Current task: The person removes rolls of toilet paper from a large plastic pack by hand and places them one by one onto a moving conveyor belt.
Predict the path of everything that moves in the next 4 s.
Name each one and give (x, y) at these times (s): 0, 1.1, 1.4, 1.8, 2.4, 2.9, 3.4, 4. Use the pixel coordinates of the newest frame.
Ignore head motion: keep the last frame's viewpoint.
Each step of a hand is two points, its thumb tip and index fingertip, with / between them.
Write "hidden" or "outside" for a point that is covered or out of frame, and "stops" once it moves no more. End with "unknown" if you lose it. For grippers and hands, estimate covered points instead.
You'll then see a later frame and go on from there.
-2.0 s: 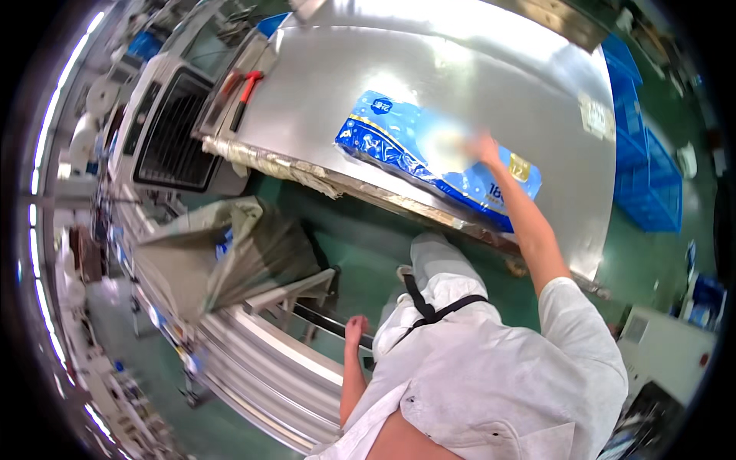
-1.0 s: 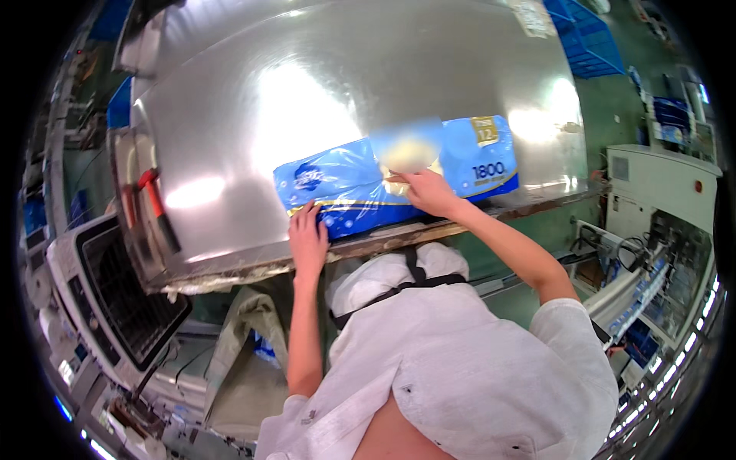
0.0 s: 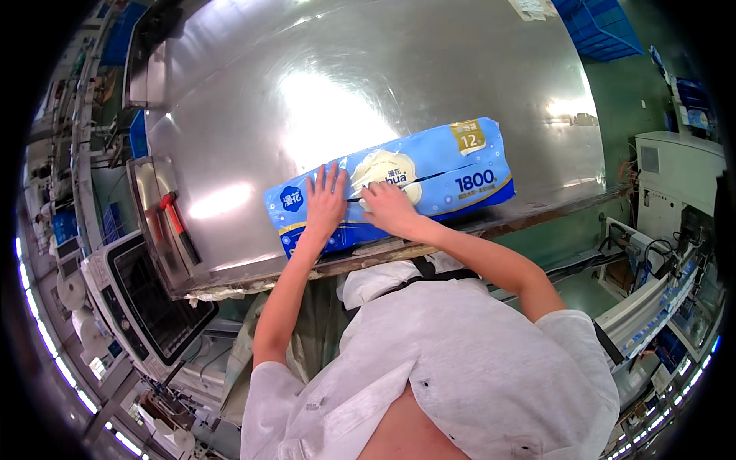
large blue plastic toilet paper pack: (391, 187) (391, 186) (398, 181) (395, 181) (332, 148) (318, 162) (322, 152) (322, 152)
left hand: (340, 201)/(343, 172) (274, 201)/(273, 187) (287, 186)/(289, 182) (275, 187)/(276, 184) (221, 137)/(223, 130) (215, 176)/(217, 169) (246, 269)/(246, 261) (296, 366)/(299, 369)
right hand: (367, 215)/(371, 202) (320, 268)/(325, 262) (334, 273)/(342, 268) (301, 262)/(308, 259) (296, 269)/(305, 268) (264, 219)/(266, 219) (243, 260)/(244, 263) (278, 268)/(275, 263)

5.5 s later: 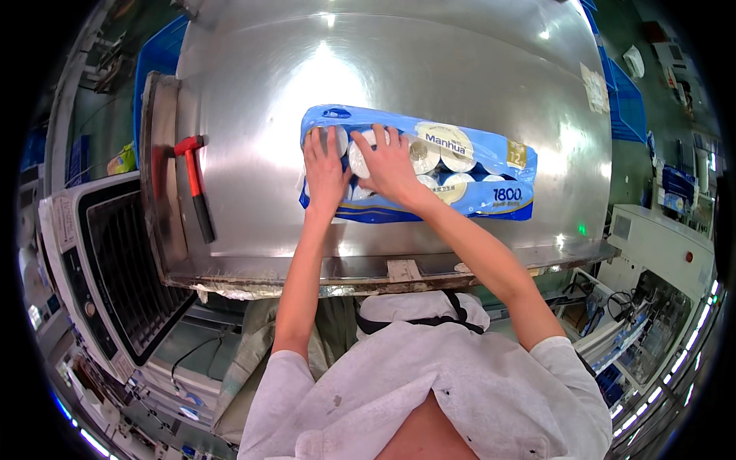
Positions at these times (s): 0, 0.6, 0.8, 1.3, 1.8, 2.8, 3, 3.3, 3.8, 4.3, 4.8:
blue-wrapped toilet paper roll: (370, 154) (492, 233) (505, 257) (533, 322) (544, 369) (493, 446) (477, 440) (493, 408) hidden hidden hidden
blue-wrapped toilet paper roll: (329, 144) (332, 121) (334, 122) (446, 243) (549, 328) (504, 404) (516, 400) (516, 400) hidden hidden hidden
left hand: (347, 166)/(333, 130) (348, 139)/(330, 109) (345, 137)/(326, 99) (429, 277)/(423, 220) (547, 345)/(552, 301) (499, 399)/(504, 410) (511, 392)/(519, 400) (531, 343)/(539, 345) (454, 245)/(460, 219) (371, 213)/(371, 199) (419, 242)/(415, 240)
right hand: (363, 181)/(360, 135) (522, 250)/(503, 214) (523, 273)/(521, 236) (551, 335)/(541, 303) (542, 385)/(551, 359) (493, 435)/(491, 453) (479, 430)/(480, 445) (493, 397)/(496, 409) (543, 309)/(553, 296) (445, 209)/(448, 184) (473, 225)/(467, 217)

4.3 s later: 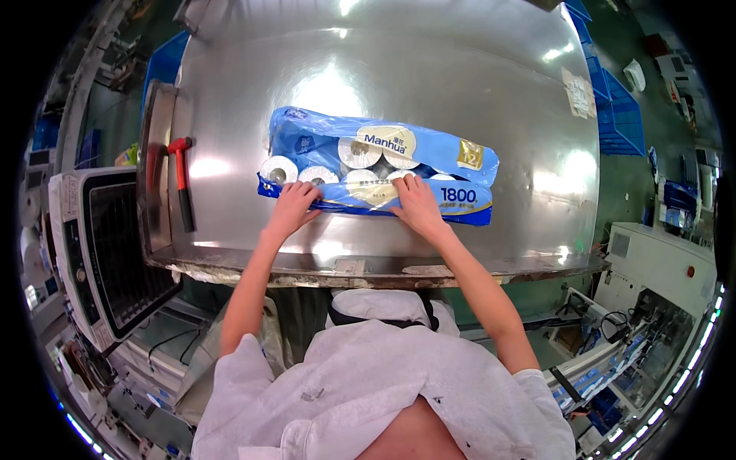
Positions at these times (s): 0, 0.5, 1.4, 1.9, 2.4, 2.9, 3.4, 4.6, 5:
large blue plastic toilet paper pack: (379, 164) (384, 178) (393, 171) stops
blue-wrapped toilet paper roll: (361, 178) (361, 178) (419, 214) (472, 235) (492, 267) (524, 289) (576, 287) (378, 261) (343, 245)
blue-wrapped toilet paper roll: (319, 178) (319, 178) (337, 187) (355, 193) (403, 279) (409, 278) (443, 258) (206, 355) (171, 301)
left hand: (321, 210)/(320, 196) (363, 239)/(359, 236) (343, 208)/(314, 181) (348, 201)/(312, 166) (337, 288)/(339, 239) (351, 289)/(338, 247) (376, 275)/(360, 230) (326, 301)/(245, 235) (209, 269)/(229, 231)
right hand: (395, 209)/(395, 183) (424, 226)/(418, 217) (443, 214)/(430, 192) (458, 252)/(467, 195) (478, 278)/(481, 204) (471, 299)/(510, 258) (490, 304)/(564, 248) (412, 265)/(439, 196) (374, 240)/(364, 186)

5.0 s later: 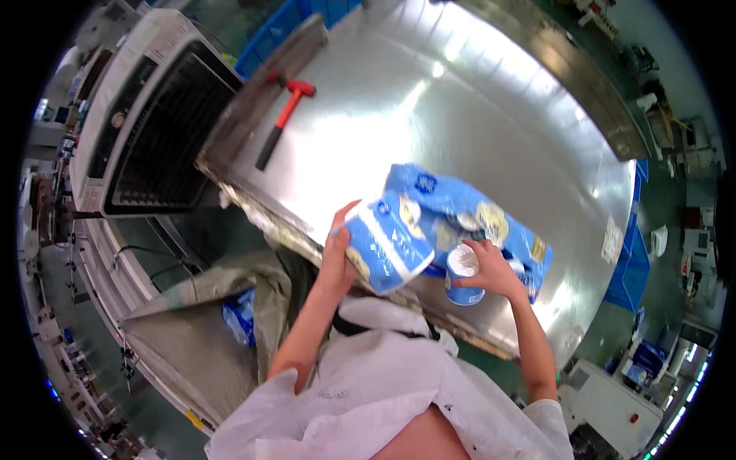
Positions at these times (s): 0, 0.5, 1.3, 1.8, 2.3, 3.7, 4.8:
blue-wrapped toilet paper roll: (385, 243) (323, 222) (396, 229) (412, 251) (411, 248) (490, 443) outside
left hand: (340, 226)/(360, 203) (269, 219)/(306, 198) (379, 276)/(338, 178) (405, 320)/(367, 213) (377, 264)/(368, 194) (475, 402)/(489, 394) (434, 243)/(445, 219)
right hand: (459, 281)/(469, 236) (344, 95)/(347, 73) (430, 274)/(431, 199) (454, 286)/(427, 232) (457, 264)/(447, 215) (469, 443)/(486, 451) (494, 420)/(498, 418)

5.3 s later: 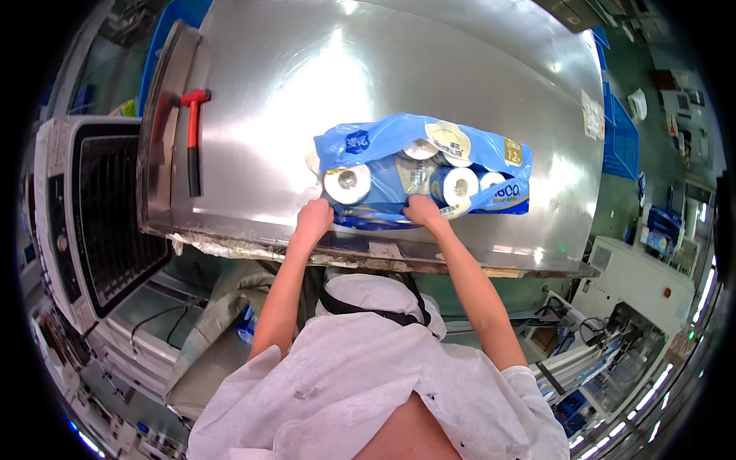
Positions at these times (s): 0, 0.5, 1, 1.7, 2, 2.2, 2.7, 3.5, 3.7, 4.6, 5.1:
large blue plastic toilet paper pack: (423, 172) (424, 164) (424, 164) (424, 164) (424, 164) (424, 164) (424, 164) (424, 164) (424, 164) (418, 161) (430, 158)
blue-wrapped toilet paper roll: (348, 184) (377, 180) (384, 197) (413, 201) (417, 213) (425, 219) (385, 222) (515, 403) (502, 418) (511, 416) hidden
left hand: (329, 209)/(323, 210) (354, 192)/(354, 174) (356, 180)/(361, 165) (374, 209)/(363, 170) (372, 218)/(371, 186) (367, 214)/(377, 186) (338, 198)/(361, 170) (511, 344)/(520, 333) (516, 367)/(520, 361) (363, 164)/(363, 157) (417, 160)/(417, 124)
right hand: (403, 211)/(408, 201) (374, 199)/(401, 153) (413, 206)/(421, 172) (462, 198)/(424, 183) (467, 212)/(431, 187) (451, 241)/(442, 189) (395, 283)/(459, 210) (480, 401)/(513, 407) (477, 412)/(496, 424) (535, 333)/(538, 328) (426, 199)/(460, 165)

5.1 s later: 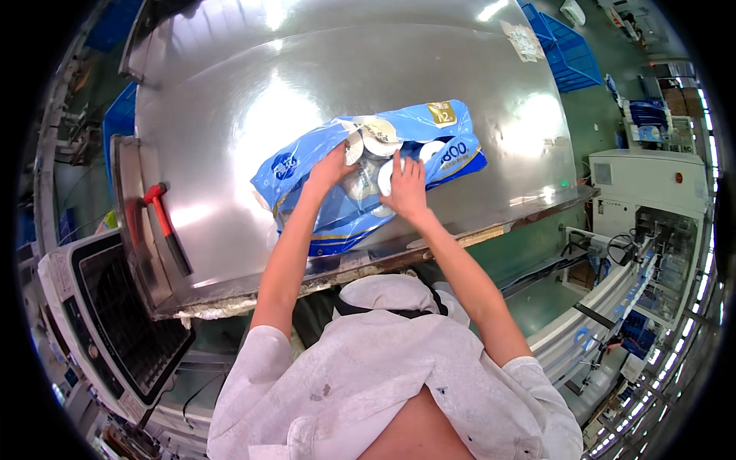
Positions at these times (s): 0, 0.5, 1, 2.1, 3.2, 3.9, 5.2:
blue-wrapped toilet paper roll: (348, 148) (308, 208) (375, 211) (603, 289) (538, 407) (588, 369) hidden
blue-wrapped toilet paper roll: (393, 178) (389, 200) (440, 204) (598, 324) (519, 419) (577, 378) hidden
blue-wrapped toilet paper roll: (381, 143) (381, 143) hidden hidden hidden hidden (400, 138)
left hand: (358, 166)/(346, 133) (268, 208)/(293, 194) (297, 225)/(304, 180) (566, 226)/(575, 241) (513, 397)/(520, 412) (540, 251)/(541, 245) (398, 160)/(381, 122)
right hand: (383, 198)/(400, 153) (434, 194)/(410, 177) (464, 212)/(449, 167) (576, 335)/(582, 313) (500, 407)/(507, 424) (571, 294)/(576, 291) (422, 187)/(437, 143)

